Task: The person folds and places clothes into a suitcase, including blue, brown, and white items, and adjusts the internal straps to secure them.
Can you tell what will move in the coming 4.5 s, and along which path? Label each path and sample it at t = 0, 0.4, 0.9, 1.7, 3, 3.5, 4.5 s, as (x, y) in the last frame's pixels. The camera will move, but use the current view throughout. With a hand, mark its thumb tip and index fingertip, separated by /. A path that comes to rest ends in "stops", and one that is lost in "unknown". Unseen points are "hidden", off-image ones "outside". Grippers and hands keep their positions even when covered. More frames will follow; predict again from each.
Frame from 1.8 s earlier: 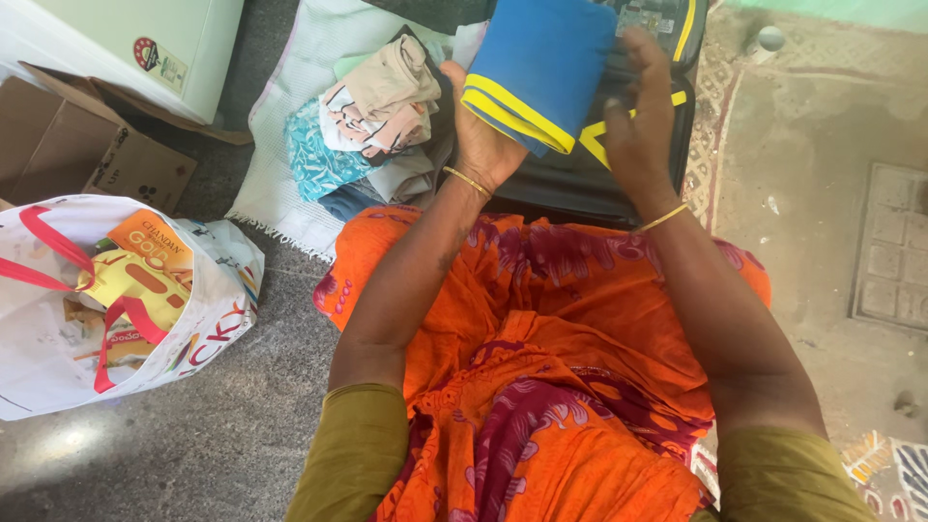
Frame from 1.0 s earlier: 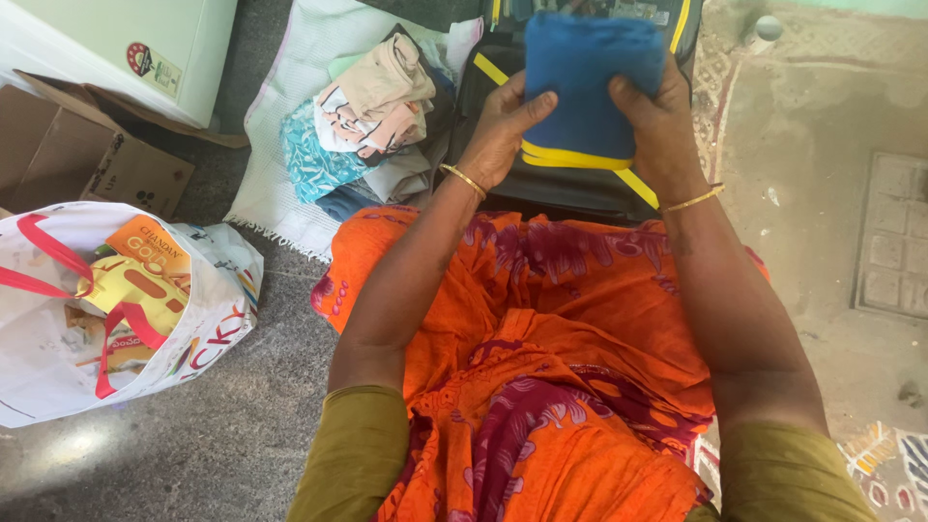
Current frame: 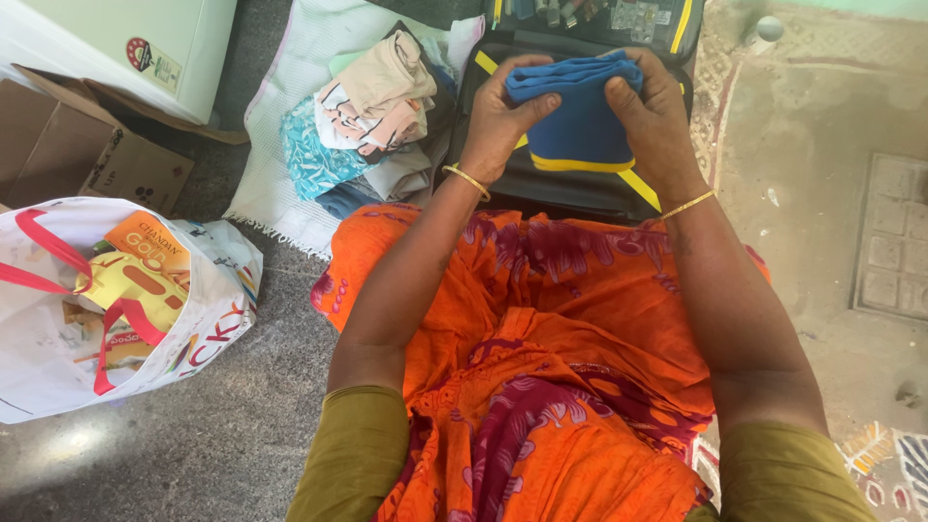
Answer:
blue garment with yellow trim: (576, 115) (582, 115) (575, 122) (558, 127) (564, 126) (570, 105) (571, 109)
left hand: (558, 99)/(550, 68) (548, 83)/(550, 79) (579, 136)/(567, 58) (542, 86)/(538, 90) (562, 124)/(565, 102) (555, 118)/(555, 78) (551, 95)/(546, 84)
right hand: (609, 83)/(600, 67) (616, 78)/(608, 63) (574, 112)/(576, 89) (582, 127)/(585, 86) (565, 123)/(594, 37) (563, 114)/(577, 93) (594, 86)/(604, 74)

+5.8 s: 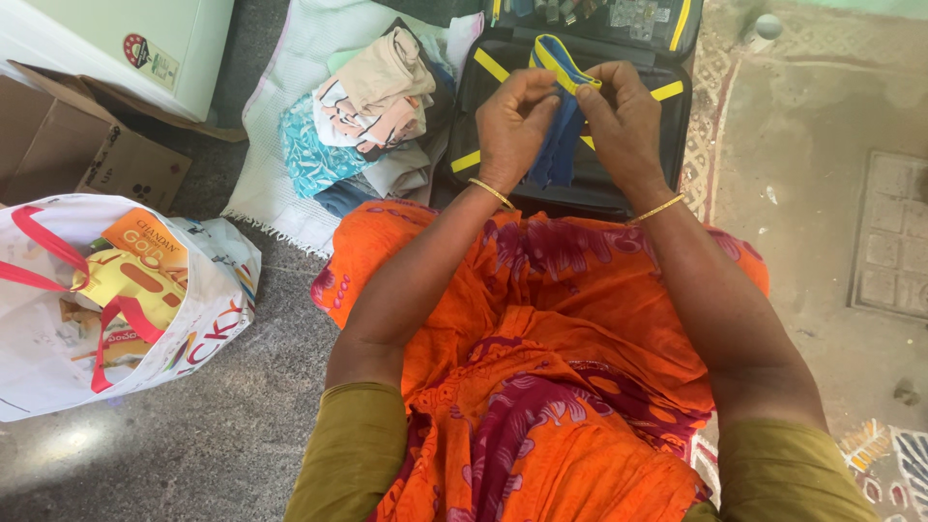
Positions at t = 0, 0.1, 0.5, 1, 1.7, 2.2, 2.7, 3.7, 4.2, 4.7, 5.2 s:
blue garment with yellow trim: (561, 110) (562, 110) (555, 107) (559, 100) (558, 119) (550, 140) (568, 132) (547, 166) (549, 164) (548, 166) (653, 117)
left hand: (552, 100)/(551, 77) (545, 89)/(541, 68) (549, 94)/(545, 73) (555, 98)/(538, 48) (551, 98)/(534, 36) (550, 110)/(557, 48) (547, 135)/(547, 125) (544, 165)/(546, 141) (543, 162)/(560, 138) (549, 153)/(552, 126) (567, 213)/(565, 157)
right hand: (583, 88)/(586, 83) (584, 87)/(587, 81) (569, 94)/(576, 86) (583, 88)/(574, 81) (572, 95)/(576, 93) (563, 144)/(574, 121) (596, 121)/(596, 104) (553, 173)/(546, 109) (552, 178)/(552, 139) (548, 170)/(561, 145) (658, 116)/(671, 91)

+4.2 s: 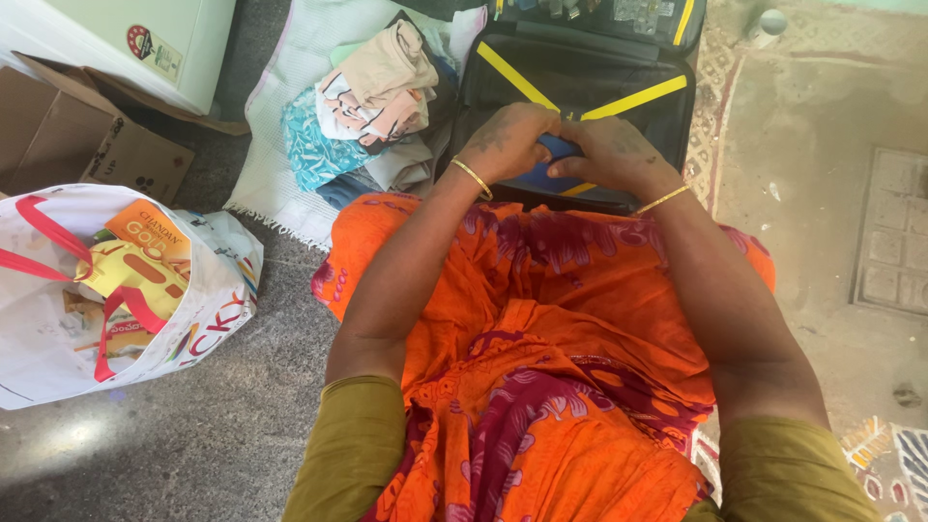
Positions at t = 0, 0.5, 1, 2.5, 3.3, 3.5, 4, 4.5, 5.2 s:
blue garment with yellow trim: (551, 160) (550, 161) (655, 111) (596, 195) (607, 184) (608, 176) (610, 183) (606, 182) (605, 174)
left hand: (545, 157)/(563, 132) (551, 148)/(554, 121) (570, 209)/(568, 152) (600, 115)/(603, 79) (566, 172)/(568, 114) (569, 174)/(571, 118) (572, 176)/(574, 121) (574, 176)/(574, 120) (563, 177)/(561, 124)
right hand: (554, 174)/(554, 134) (550, 166)/(563, 140) (662, 111)/(675, 85) (606, 199)/(611, 201) (598, 212)/(641, 183) (591, 219)/(614, 186) (586, 223)/(581, 219) (602, 208)/(600, 175) (588, 212)/(595, 204)

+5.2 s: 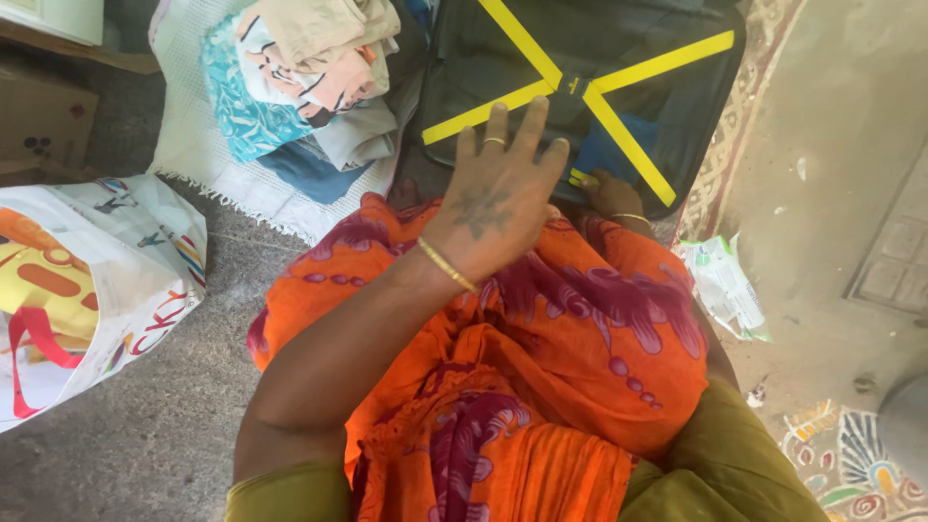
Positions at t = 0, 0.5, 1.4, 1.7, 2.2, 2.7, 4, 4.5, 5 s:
blue garment with yellow trim: (612, 151) (641, 178) stops
folded beige garment: (326, 20) (326, 20) outside outside outside (706, 53) (733, 184) (740, 187) (739, 191)
left hand: (554, 218)/(561, 144) (581, 173)/(581, 142) (614, 135)/(583, 95) (629, 146)/(601, 105) (651, 156)/(641, 99) (640, 42)/outside (674, 107)/(699, 71) (695, 135)/(696, 82) (694, 141)/(704, 97)
right hand: (585, 182)/(595, 170) (585, 136)/(585, 118) (368, 48)/outside (366, 23)/outside outside outside (761, 153)/(770, 50) (763, 144)/(786, 66) (809, 144)/(778, 76)

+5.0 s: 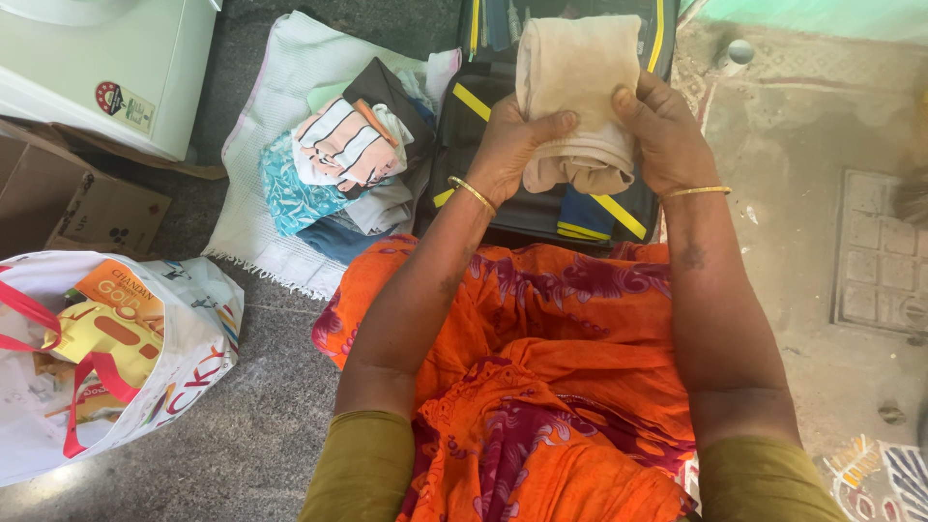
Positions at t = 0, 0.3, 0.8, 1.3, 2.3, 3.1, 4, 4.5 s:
folded beige garment: (579, 101) (596, 93) (557, 90) (568, 97) (551, 95) (555, 86) (580, 171) (585, 171)
left hand: (572, 115)/(575, 97) (554, 97)/(516, 57) (557, 100)/(558, 86) (552, 98)/(554, 80) (531, 95)/(549, 92) (530, 83)/(545, 77) (586, 151)/(600, 132) (584, 170)/(594, 145)
right hand: (622, 91)/(601, 70) (611, 88)/(615, 68) (569, 122)/(566, 85) (609, 93)/(615, 71) (574, 114)/(575, 93) (547, 148)/(546, 115) (600, 123)/(597, 99) (607, 102)/(608, 106)

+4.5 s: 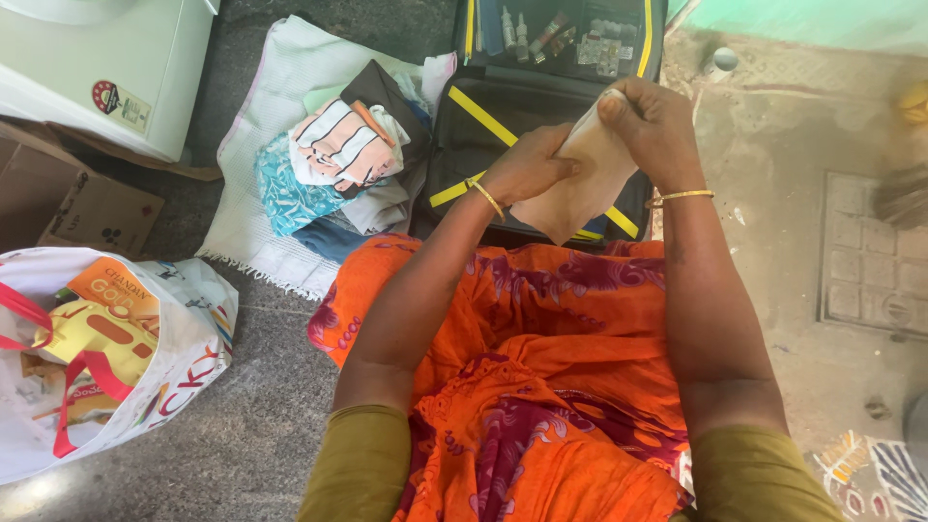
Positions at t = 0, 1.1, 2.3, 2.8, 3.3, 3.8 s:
folded beige garment: (581, 171) (595, 76) (560, 91) (546, 89) (575, 80) (598, 89)
left hand: (581, 170)/(590, 146) (592, 138)/(591, 104) (540, 91)/(536, 71) (543, 108)/(530, 72) (572, 152)/(564, 85) (565, 121)/(563, 84)
right hand: (603, 103)/(604, 108) (621, 79)/(608, 64) (591, 105)/(589, 79) (591, 106)/(612, 62) (573, 102)/(581, 69) (622, 82)/(613, 68)

